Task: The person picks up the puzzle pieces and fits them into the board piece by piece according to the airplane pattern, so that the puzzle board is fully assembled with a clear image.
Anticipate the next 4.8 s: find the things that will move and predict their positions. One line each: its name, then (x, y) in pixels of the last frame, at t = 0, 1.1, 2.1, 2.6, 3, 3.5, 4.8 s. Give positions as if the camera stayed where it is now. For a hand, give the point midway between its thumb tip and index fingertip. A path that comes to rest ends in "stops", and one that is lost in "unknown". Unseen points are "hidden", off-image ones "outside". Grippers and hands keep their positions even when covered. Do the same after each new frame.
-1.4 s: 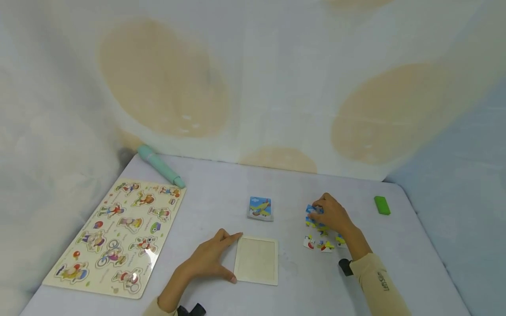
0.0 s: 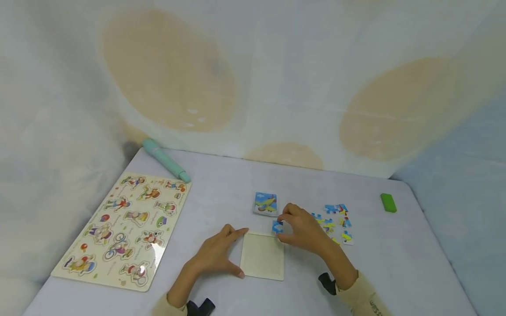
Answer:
blue corner puzzle piece with cloud: (277, 226) (252, 240) stops
right hand: (279, 230) (253, 241) (260, 251) (302, 220) (327, 211) (331, 211) (332, 209)

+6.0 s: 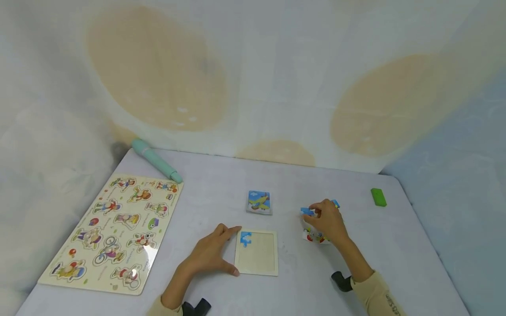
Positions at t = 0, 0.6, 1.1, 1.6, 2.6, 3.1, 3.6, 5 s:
blue sky edge puzzle piece: (308, 212) (292, 221) (280, 228) (268, 236) (256, 237) stops
right hand: (308, 213) (291, 223) (279, 231) (269, 237) (259, 241) (259, 249) (259, 247) (254, 246)

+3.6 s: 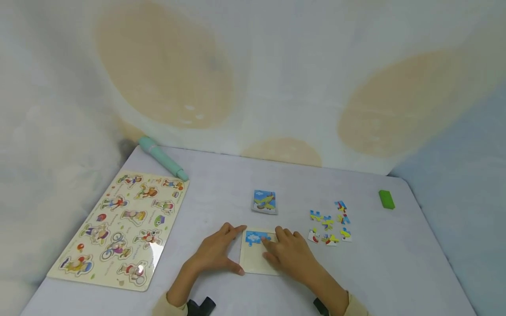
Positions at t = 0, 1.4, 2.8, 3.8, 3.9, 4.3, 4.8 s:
right hand: (264, 247) (259, 246) (338, 208) (341, 207) (340, 207) (340, 206) (331, 207)

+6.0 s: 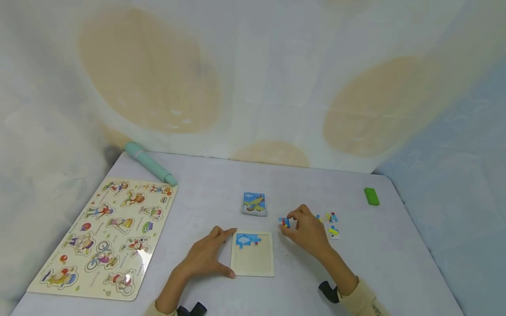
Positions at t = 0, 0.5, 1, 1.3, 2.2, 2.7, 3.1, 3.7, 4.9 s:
blue puzzle piece with red airplane tail: (285, 223) (269, 237) (265, 238) stops
blue and yellow edge puzzle piece: (305, 215) (305, 215) (305, 215) (305, 215) (305, 215) (305, 215) (304, 215) (305, 215) (278, 226)
right hand: (284, 225) (270, 237) (266, 239) (266, 245) (262, 252) (284, 226) (302, 217) (306, 215) (277, 228)

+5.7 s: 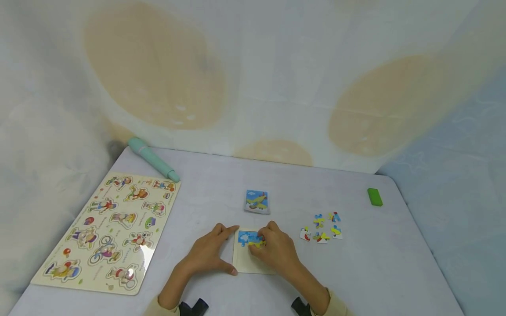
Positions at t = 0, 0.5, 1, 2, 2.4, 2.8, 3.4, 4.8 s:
blue and yellow edge puzzle piece: (255, 243) (245, 247) stops
right hand: (255, 243) (246, 247) (245, 251) (239, 259) (240, 259) (261, 240) (309, 223) (320, 222)

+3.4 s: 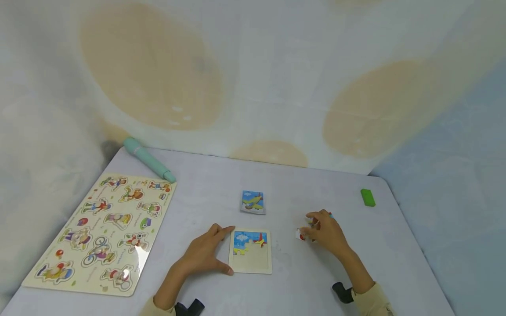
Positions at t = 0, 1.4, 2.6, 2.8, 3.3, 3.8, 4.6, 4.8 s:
yellow airplane body puzzle piece: (314, 221) (315, 221) (298, 226) (295, 227) (279, 234) (264, 245) (253, 247) (252, 247)
right hand: (305, 223) (316, 222) (298, 228) (294, 230) (278, 239) (264, 246) (252, 248) (253, 250)

